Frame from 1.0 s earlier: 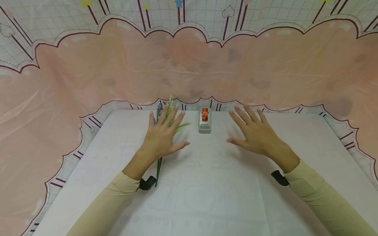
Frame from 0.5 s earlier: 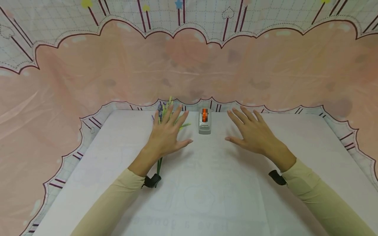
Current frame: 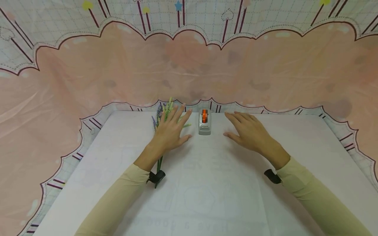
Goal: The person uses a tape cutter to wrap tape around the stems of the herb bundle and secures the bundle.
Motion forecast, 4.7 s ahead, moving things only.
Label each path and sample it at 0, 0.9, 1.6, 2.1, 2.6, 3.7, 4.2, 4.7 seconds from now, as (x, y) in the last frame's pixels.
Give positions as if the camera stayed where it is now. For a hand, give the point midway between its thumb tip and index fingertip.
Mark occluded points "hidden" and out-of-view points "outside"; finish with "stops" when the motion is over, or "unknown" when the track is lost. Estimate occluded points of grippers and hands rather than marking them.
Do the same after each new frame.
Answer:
left hand: (187, 123) (189, 115) (196, 114) stops
right hand: (221, 124) (218, 120) (211, 119) (206, 120) (198, 118) stops

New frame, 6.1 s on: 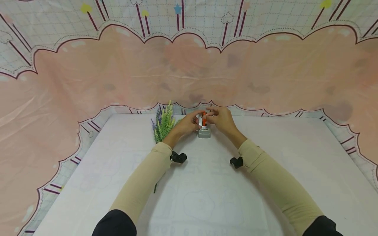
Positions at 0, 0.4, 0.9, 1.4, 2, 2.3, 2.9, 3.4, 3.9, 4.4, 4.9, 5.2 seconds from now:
right hand: (200, 114) (200, 118) (201, 113) (201, 120) (202, 128) (201, 130) (202, 134) (202, 138) (202, 140) (201, 142) (201, 145) (201, 146)

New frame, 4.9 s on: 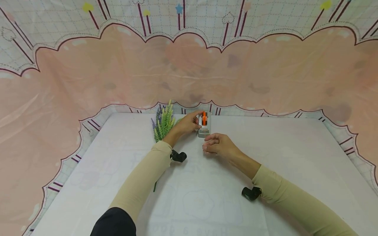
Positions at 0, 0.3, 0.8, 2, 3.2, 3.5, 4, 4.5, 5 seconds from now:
left hand: (199, 119) (199, 119) (199, 119) (191, 121) (163, 142) (158, 148) (159, 154) stops

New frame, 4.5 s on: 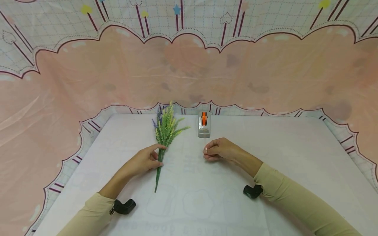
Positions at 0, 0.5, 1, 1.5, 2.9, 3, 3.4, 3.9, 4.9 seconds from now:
purple and green artificial herb bundle: (164, 138) (165, 137) (165, 139) (165, 139) (199, 124) (202, 122) (215, 121) (227, 123) (233, 131)
left hand: (161, 156) (160, 154) (156, 156) (160, 162) (182, 153) (185, 151) (194, 147) (200, 146) (198, 144)

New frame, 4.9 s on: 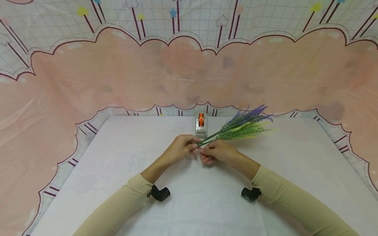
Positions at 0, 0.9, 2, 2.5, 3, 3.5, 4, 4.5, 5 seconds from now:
purple and green artificial herb bundle: (229, 132) (236, 136) (237, 139) (239, 137) (241, 140) stops
right hand: (197, 154) (202, 148) (200, 144) (204, 147) stops

